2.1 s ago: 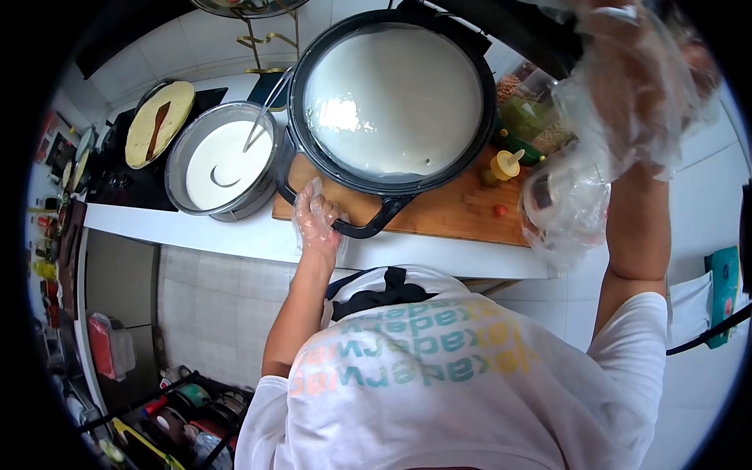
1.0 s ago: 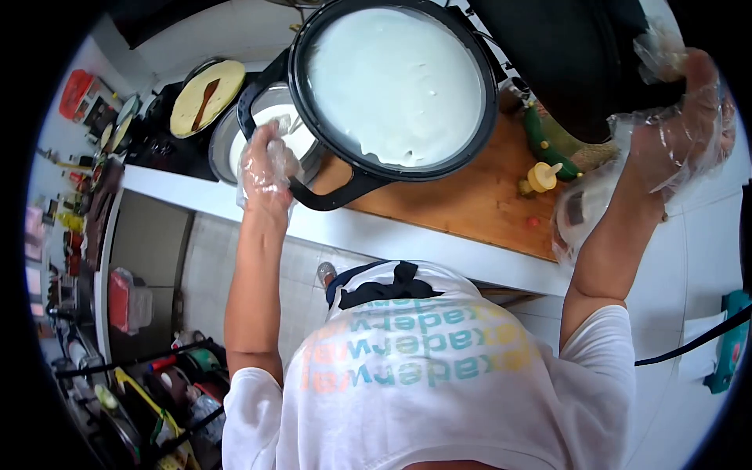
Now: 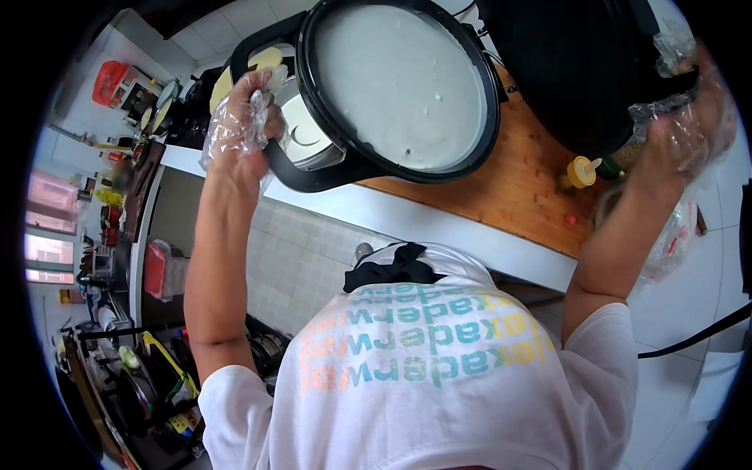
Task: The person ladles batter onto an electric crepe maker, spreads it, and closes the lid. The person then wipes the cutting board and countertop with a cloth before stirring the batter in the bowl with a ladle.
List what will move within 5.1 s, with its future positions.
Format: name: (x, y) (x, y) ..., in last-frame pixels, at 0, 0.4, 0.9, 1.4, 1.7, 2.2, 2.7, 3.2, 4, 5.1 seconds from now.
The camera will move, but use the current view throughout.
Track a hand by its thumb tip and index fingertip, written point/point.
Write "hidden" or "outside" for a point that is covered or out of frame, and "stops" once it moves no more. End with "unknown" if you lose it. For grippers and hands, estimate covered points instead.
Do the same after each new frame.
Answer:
black electric crepe maker: (399, 89) (444, 130) (464, 140) (483, 108) (496, 80) (504, 70) (464, 115) (444, 129) (467, 111) (462, 121)
left hand: (269, 70)/(258, 91) (330, 139)/(331, 153) (359, 186)/(379, 202) (391, 175)/(412, 189) (399, 159)/(422, 169) (403, 153)/(434, 168) (369, 184)/(397, 190) (358, 195)/(386, 206) (377, 177)/(410, 178) (401, 179)/(396, 182)

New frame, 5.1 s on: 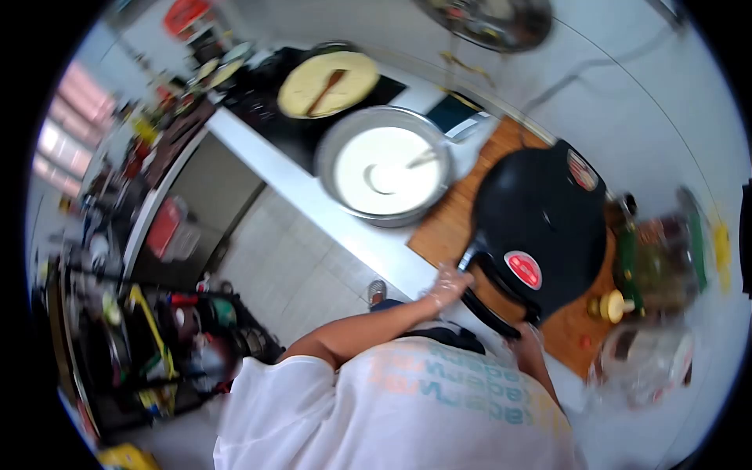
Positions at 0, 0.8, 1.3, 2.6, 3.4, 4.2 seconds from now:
left hand: (472, 275)/(461, 270) (339, 302)/(339, 295) (268, 311)/(273, 307) (246, 100)/(249, 98) (297, 74)/(297, 70) (303, 66)/(307, 67)
right hand: (507, 334)/(507, 335) (646, 407)/(687, 392) unknown

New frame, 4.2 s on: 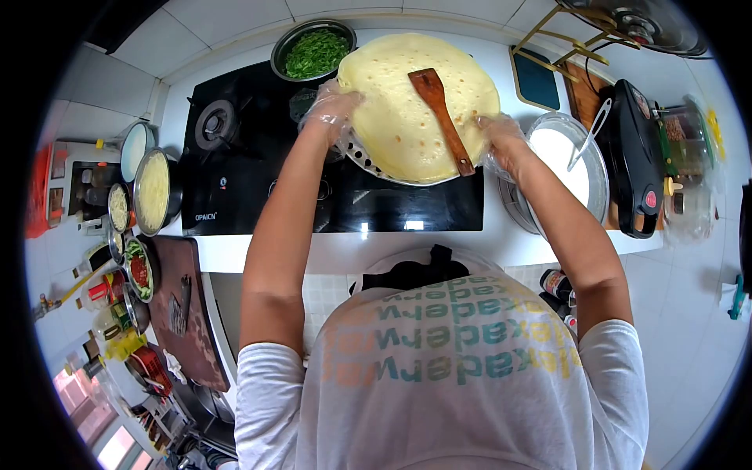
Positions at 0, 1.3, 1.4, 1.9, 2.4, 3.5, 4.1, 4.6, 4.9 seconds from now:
small red vegetable piece: (691, 275) (691, 275) (691, 275) (691, 275) (691, 275) (691, 275) (679, 342) (666, 381) (657, 400)
left hand: (365, 93)/(360, 89) (396, 142)/(390, 135) (394, 150)/(386, 144) (353, 175)/(345, 178) (356, 170)/(353, 177) (621, 311)/(616, 313) (664, 227)/(666, 224) (676, 263)/(677, 258) (653, 391)/(647, 391)
right hand: (475, 114)/(478, 116) (470, 167)/(460, 167) (468, 168)/(461, 168) (467, 170)/(467, 172) (478, 212)/(477, 208) (601, 355)/(601, 356) (610, 377)/(608, 376) (608, 384)/(604, 381) (576, 402)/(574, 399)

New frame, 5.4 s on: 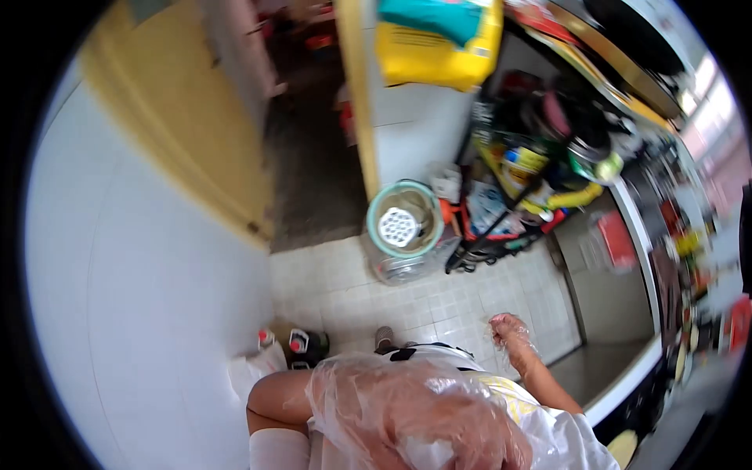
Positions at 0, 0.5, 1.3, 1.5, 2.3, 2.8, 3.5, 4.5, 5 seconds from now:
black patterned cleaver: (667, 304) (667, 304) (667, 304) (667, 304) (667, 304) (666, 299) (677, 331) stops
white wiping cloth: hidden hidden (669, 246) (669, 246) (669, 246) (669, 249) (664, 284) (667, 235) (643, 218)
left hand: (421, 431)/(478, 371) (596, 309)/(590, 295) (619, 270)/(613, 267) (640, 262)/(635, 257) (669, 267)/(672, 263) (668, 250)/(673, 245) (666, 274)/(664, 274) (672, 242)/(670, 240) (653, 223)/(651, 220)
right hand: (495, 323)/(493, 325) (526, 366)/(522, 369) (624, 363)/(622, 366) (636, 348)/(633, 349) (678, 321)/(678, 321) (673, 309)/(677, 303) (681, 327)/(682, 329) stops

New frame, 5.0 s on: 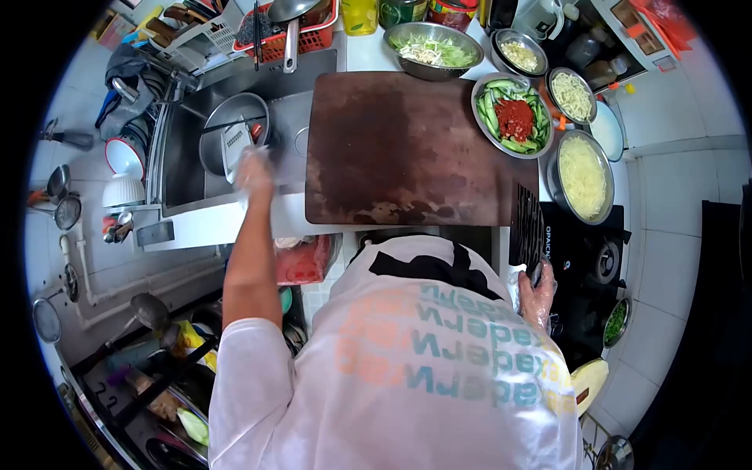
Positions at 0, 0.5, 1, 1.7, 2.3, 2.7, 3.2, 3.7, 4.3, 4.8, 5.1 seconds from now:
black patterned cleaver: (528, 230) (527, 232) (521, 231) (478, 199) (475, 196) stops
white wiping cloth: (253, 162) (394, 149) (426, 174) (381, 157) (327, 120) (379, 149) (371, 150) (371, 150) (371, 150) (373, 152) (345, 71)
steel bowl of mixed shredded vegetables: (434, 51) (434, 51) (434, 51) (434, 51) (434, 51) (434, 51) (433, 48) (431, 62) (425, 76) stops
left hand: (262, 152)/(255, 155) (371, 162)/(370, 159) (408, 178)/(402, 175) (367, 164)/(354, 164) (333, 136)/(335, 138) (367, 149)/(362, 144) (395, 45)/(397, 57) (400, 66)/(394, 61) (385, 85)/(379, 88) (350, 153)/(352, 150) (328, 77)/(331, 78)
right hand: (523, 272)/(533, 259) (522, 275)/(535, 260) (516, 276)/(526, 260) (489, 237)/(496, 216) (482, 238)/(491, 222) (479, 237)/(489, 216) (479, 239)/(488, 221) (480, 240)/(487, 224) (479, 237)/(489, 218) stops

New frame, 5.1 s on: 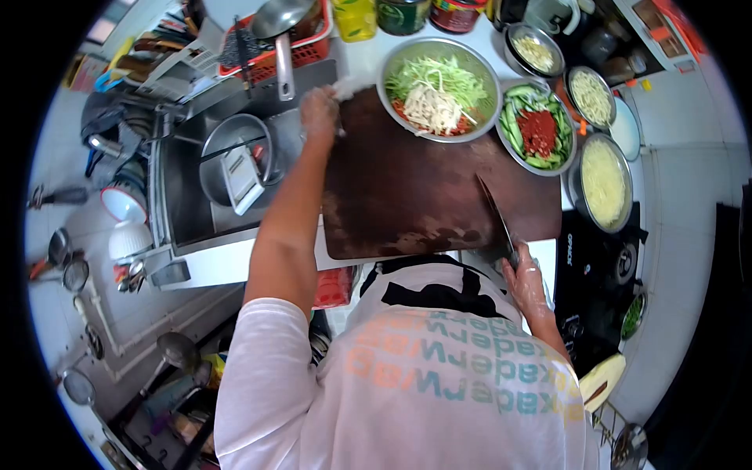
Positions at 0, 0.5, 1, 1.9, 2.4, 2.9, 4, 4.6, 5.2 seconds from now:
black patterned cleaver: (497, 216) (520, 244) (565, 281) (569, 257) (542, 268) (521, 277) (487, 246) (429, 224) (390, 200)
white wiping cloth: (349, 87) (396, 153) (503, 177) (352, 238) (486, 221) (437, 190) (303, 288) (200, 263) (298, 251)
left hand: (331, 96)/(334, 96) (416, 160)/(420, 152) (519, 197)/(525, 189) (337, 256)/(335, 244) (464, 222)/(464, 215) (416, 201)/(416, 197) (299, 296)/(300, 287) (201, 273)/(201, 270) (292, 262)/(293, 256)
right hand: (506, 261)/(514, 243) (523, 285)/(532, 273) (557, 317)/(564, 309) (564, 297)/(572, 283) (539, 310)/(546, 298) (518, 323)/(525, 312) (498, 296)/(504, 279) (460, 271)/(446, 248) (430, 235)/(404, 225)

